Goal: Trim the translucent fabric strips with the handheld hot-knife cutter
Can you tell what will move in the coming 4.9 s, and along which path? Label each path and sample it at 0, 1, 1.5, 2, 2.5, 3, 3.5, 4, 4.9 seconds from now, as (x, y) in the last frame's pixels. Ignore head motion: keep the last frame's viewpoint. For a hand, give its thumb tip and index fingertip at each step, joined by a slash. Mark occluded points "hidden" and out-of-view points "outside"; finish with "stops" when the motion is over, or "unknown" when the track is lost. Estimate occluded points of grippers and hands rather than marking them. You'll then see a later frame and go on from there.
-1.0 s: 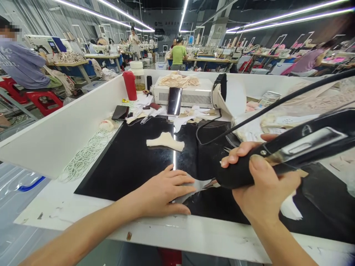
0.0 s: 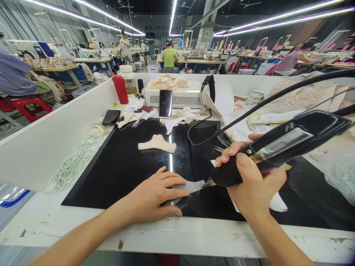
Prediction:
black handheld hot-knife cutter: (277, 148) (270, 143) (274, 131) stops
translucent fabric strip: (186, 189) (181, 190) (178, 192) (164, 169) (157, 142) (156, 143) (157, 142) hidden hidden
left hand: (182, 216)/(191, 198) (174, 187)/(181, 179) (173, 180)/(173, 182) (163, 167)/(160, 161) (154, 138)/(155, 131) (157, 140)/(155, 133) (166, 155)/(170, 151) (219, 197)/(219, 192) (221, 201)/(222, 189)
right hand: (233, 153)/(252, 139) (228, 153)/(240, 138) (198, 182)/(187, 175) (175, 169)/(174, 175) (161, 143)/(163, 139) (162, 147)/(160, 144) (225, 184)/(219, 177) (235, 190)/(226, 190) (235, 185)/(233, 193)

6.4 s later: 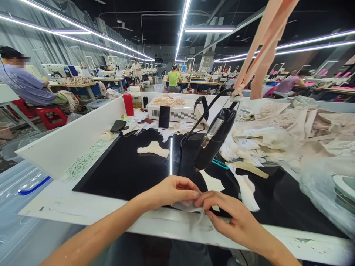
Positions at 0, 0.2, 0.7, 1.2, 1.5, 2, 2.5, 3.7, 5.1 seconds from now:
translucent fabric strip: (191, 206) (192, 204) (182, 201) (177, 198) (172, 194) (170, 196) (170, 195) (173, 184) (173, 184)
left hand: (206, 197)/(201, 198) (197, 194)/(193, 195) (188, 193)/(184, 192) (178, 186)/(171, 187) (170, 184)/(165, 183) (173, 187)/(171, 188) (175, 177)/(172, 184) (164, 182)/(168, 180) (163, 182)/(167, 182)
right hand: (208, 210)/(205, 214) (205, 198)/(202, 196) (188, 202)/(189, 209) (190, 200)/(191, 207) (187, 199)/(187, 205) (185, 205)/(185, 213) (179, 189)/(177, 196) (248, 199)/(243, 198) (249, 206)/(242, 206)

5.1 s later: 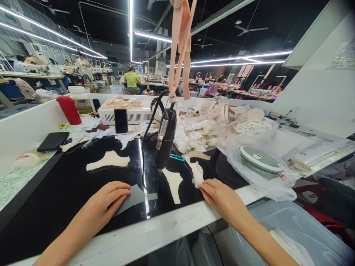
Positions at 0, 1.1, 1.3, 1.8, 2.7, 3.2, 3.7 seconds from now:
translucent fabric strip: (197, 176) (200, 166) (200, 167) (226, 153) (160, 206) (153, 203) (144, 198)
left hand: (125, 197)/(131, 195) (124, 197)/(129, 194) (124, 196)/(130, 194) (129, 192)/(135, 191) (168, 212)/(159, 211) (150, 210)/(142, 212) (125, 200)/(116, 213)
right hand: (202, 189)/(198, 191) (211, 157)/(209, 160) (211, 160)/(212, 163) (234, 145)/(229, 148) (170, 191)/(165, 200) (162, 191)/(165, 198) unknown

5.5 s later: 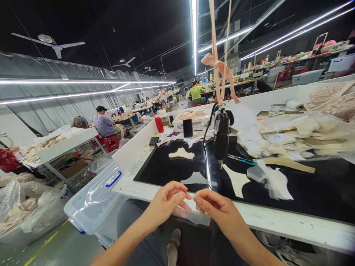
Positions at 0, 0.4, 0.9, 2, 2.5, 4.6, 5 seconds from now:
translucent fabric strip: (193, 211) (195, 205) (199, 187) (200, 180) (200, 181) hidden hidden
left hand: (189, 192)/(187, 194) (195, 194)/(190, 200) (198, 182)/(196, 186) (197, 180)/(195, 187) (197, 179)/(194, 187) unknown

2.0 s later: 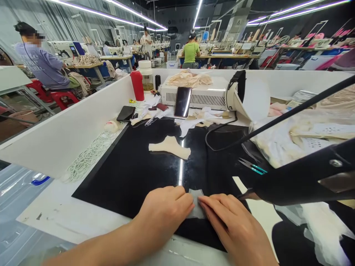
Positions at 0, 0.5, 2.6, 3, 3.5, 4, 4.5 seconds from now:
black handheld hot-knife cutter: (316, 176) (316, 176) hidden hidden (319, 169) (294, 154) (300, 152)
translucent fabric strip: (196, 202) (196, 203) hidden hidden (208, 208) stops

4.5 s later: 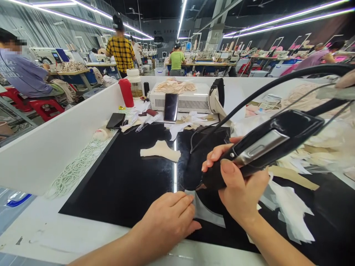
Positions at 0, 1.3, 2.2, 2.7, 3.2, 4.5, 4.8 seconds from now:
black handheld hot-knife cutter: (261, 148) (262, 150) (248, 148) (278, 149) outside (340, 187) outside
left hand: (203, 226)/(194, 209) (202, 225)/(194, 209) (202, 226)/(194, 208) (202, 225)/(195, 209) (199, 221)/(202, 212) (215, 220)/(216, 218) (216, 220)/(215, 219)
right hand: (219, 158)/(231, 143) (219, 157)/(230, 143) (213, 155)/(222, 142) (232, 158)/(243, 143) (286, 189)/(291, 166) (279, 187)/(280, 171) (290, 202)/(291, 177)

